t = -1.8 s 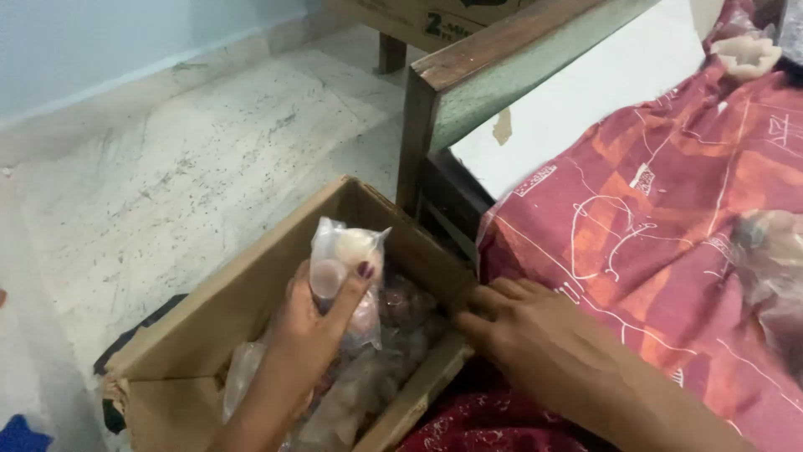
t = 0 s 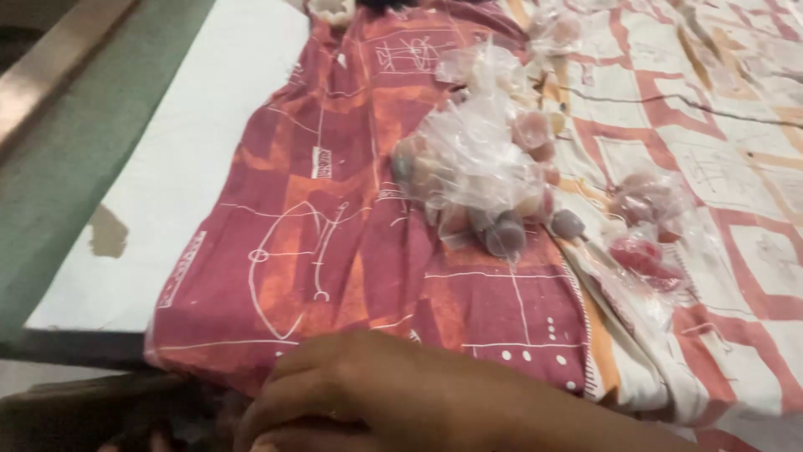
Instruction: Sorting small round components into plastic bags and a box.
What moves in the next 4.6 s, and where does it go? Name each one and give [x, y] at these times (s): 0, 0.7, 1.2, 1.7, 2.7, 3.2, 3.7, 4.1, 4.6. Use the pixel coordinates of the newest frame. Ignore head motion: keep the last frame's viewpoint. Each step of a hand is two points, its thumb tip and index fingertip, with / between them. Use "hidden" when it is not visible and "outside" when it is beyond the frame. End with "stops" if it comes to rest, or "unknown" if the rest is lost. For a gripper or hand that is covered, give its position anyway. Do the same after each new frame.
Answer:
small zip bag of pink balls: [649, 203] [649, 203] [695, 205] [590, 281] [607, 302] [620, 298] [638, 327] stops
right hand: outside/[252, 448] [669, 228]/[626, 176] [718, 202]/[707, 196] [607, 298]/[618, 220] [668, 293]/[684, 219] [686, 272]/[695, 238] [652, 293]/[691, 273] [645, 317]/[692, 295] [620, 405]/[651, 395]

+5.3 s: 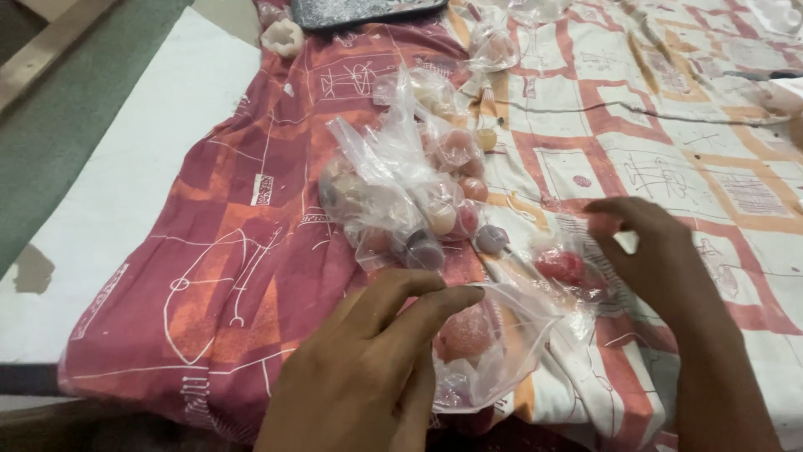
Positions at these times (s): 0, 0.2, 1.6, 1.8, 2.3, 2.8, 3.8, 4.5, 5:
small zip bag of pink balls: [484, 344] [488, 346] [468, 344] [461, 350] [467, 352] [501, 354] [508, 363] [513, 364] [490, 354]
orange-pink ball: [604, 226] [658, 212] hidden hidden hidden hidden hidden hidden hidden
left hand: [425, 355]/[469, 295] [417, 355]/[471, 294] [389, 334]/[383, 287] [381, 339]/[372, 320] [395, 342]/[383, 320] [484, 338]/[476, 319] [498, 362]/[488, 333] [511, 362]/[505, 340] [455, 349]/[443, 331]
right hand: [590, 252]/[581, 224] [649, 211]/[669, 183] [566, 316]/[588, 276] [567, 324]/[585, 304] [563, 332]/[578, 314] [551, 340]/[564, 305] [528, 358]/[534, 327] [542, 369]/[553, 338] [560, 347]/[582, 331]

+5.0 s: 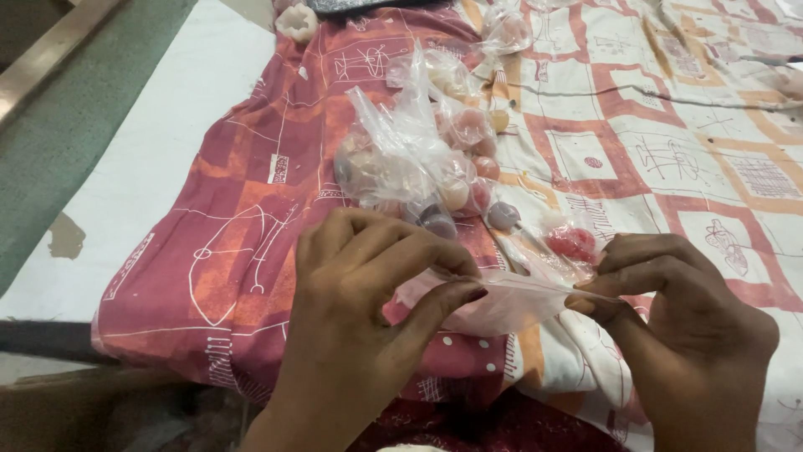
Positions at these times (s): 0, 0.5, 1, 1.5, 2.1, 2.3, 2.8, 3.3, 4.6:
small zip bag of pink balls: [504, 303] [499, 308] [481, 304] [485, 301] [481, 301] [476, 304] [460, 330] [455, 335] [233, 325]
left hand: [473, 291]/[461, 274] [471, 293]/[464, 277] [440, 284]/[430, 271] [437, 283]/[421, 258] [400, 285]/[417, 270] [442, 340]/[433, 289] [423, 333]/[405, 320] [405, 321]/[402, 301] [263, 367]/[173, 319]
right hand: [570, 302]/[592, 286] [526, 309]/[539, 282] [531, 303]/[552, 274] [561, 285]/[574, 255] [555, 326]/[538, 291] [524, 357]/[528, 274] [529, 363]/[523, 334] [522, 332]/[508, 318] [436, 296]/[421, 266]

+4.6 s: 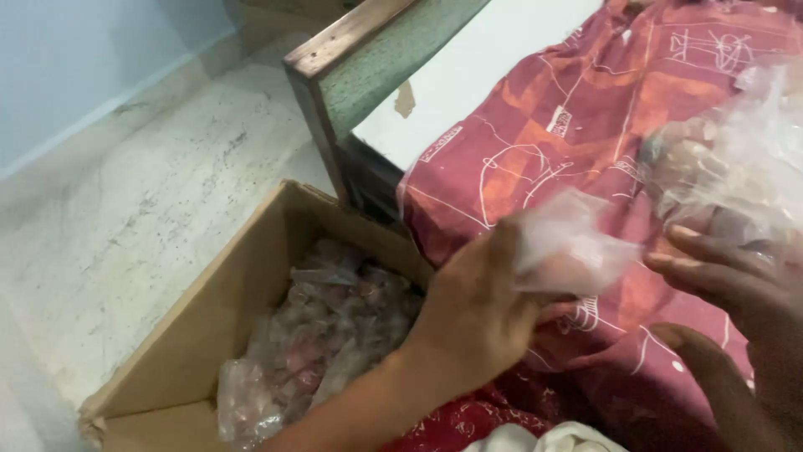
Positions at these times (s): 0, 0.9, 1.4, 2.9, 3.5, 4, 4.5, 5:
small zip bag of pink balls: [567, 247] [286, 310] [356, 333] hidden hidden hidden hidden hidden
large clear zip bag of mixed balls: [740, 151] [740, 151] [740, 151] [740, 151] [799, 169] outside [742, 163] [798, 238]
left hand: [560, 298]/[529, 214] [258, 303]/[289, 285] [336, 334]/[356, 328] [407, 297]/[393, 314] outside [772, 181]/[790, 161] outside outside
right hand: [677, 334]/[681, 295] [295, 305]/[284, 280] [354, 301]/[345, 290] outside outside outside outside outside

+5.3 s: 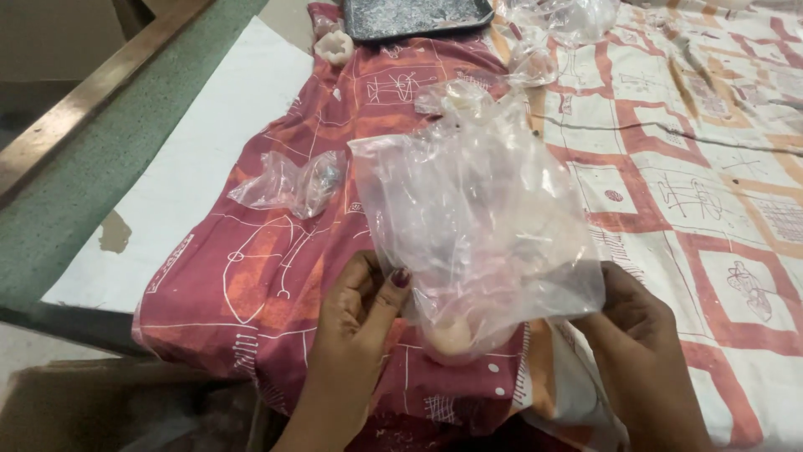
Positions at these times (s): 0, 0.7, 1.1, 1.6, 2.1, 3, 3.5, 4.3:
large clear zip bag of mixed balls: [474, 239] [447, 250] [447, 229] [470, 234] [526, 259] [573, 291] [519, 216] [482, 357]
left hand: [402, 277]/[412, 272] [353, 247]/[368, 255] [381, 242]/[348, 235] [454, 245]/[364, 140] [507, 299]/[507, 245] [455, 299]/[440, 274] [410, 149]/[409, 126] [432, 369]/[449, 349]
right hand: [569, 301]/[559, 273] [573, 282]/[574, 264] [563, 223]/[548, 188] [543, 206]/[539, 190] [748, 180]/[712, 160] [634, 357]/[597, 246] [632, 162]/[660, 138] [635, 219]/[620, 194]

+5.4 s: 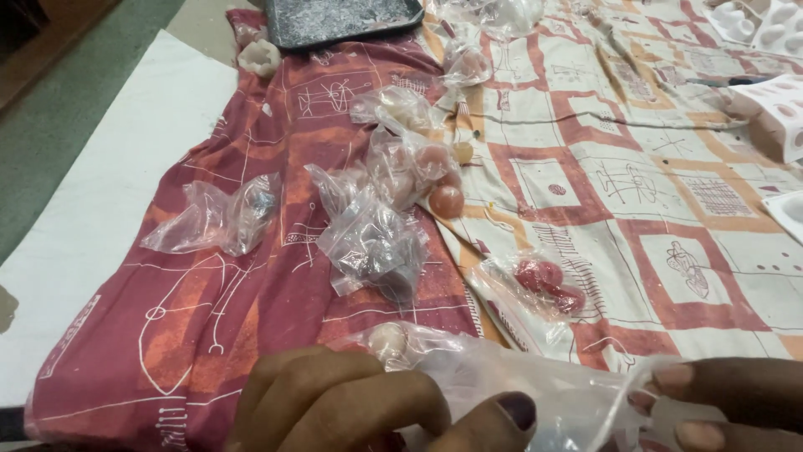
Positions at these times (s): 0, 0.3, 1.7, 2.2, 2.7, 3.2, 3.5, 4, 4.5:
large clear zip bag of mixed balls: [527, 395] [527, 407] hidden hidden [520, 397] [519, 434] [557, 427] [554, 397] [511, 433]
yellow ball: [462, 152] [462, 152] [457, 155] [512, 148] [563, 266] outside outside [531, 429] hidden
left hand: [510, 421]/[513, 414] [487, 451]/[439, 448] unknown

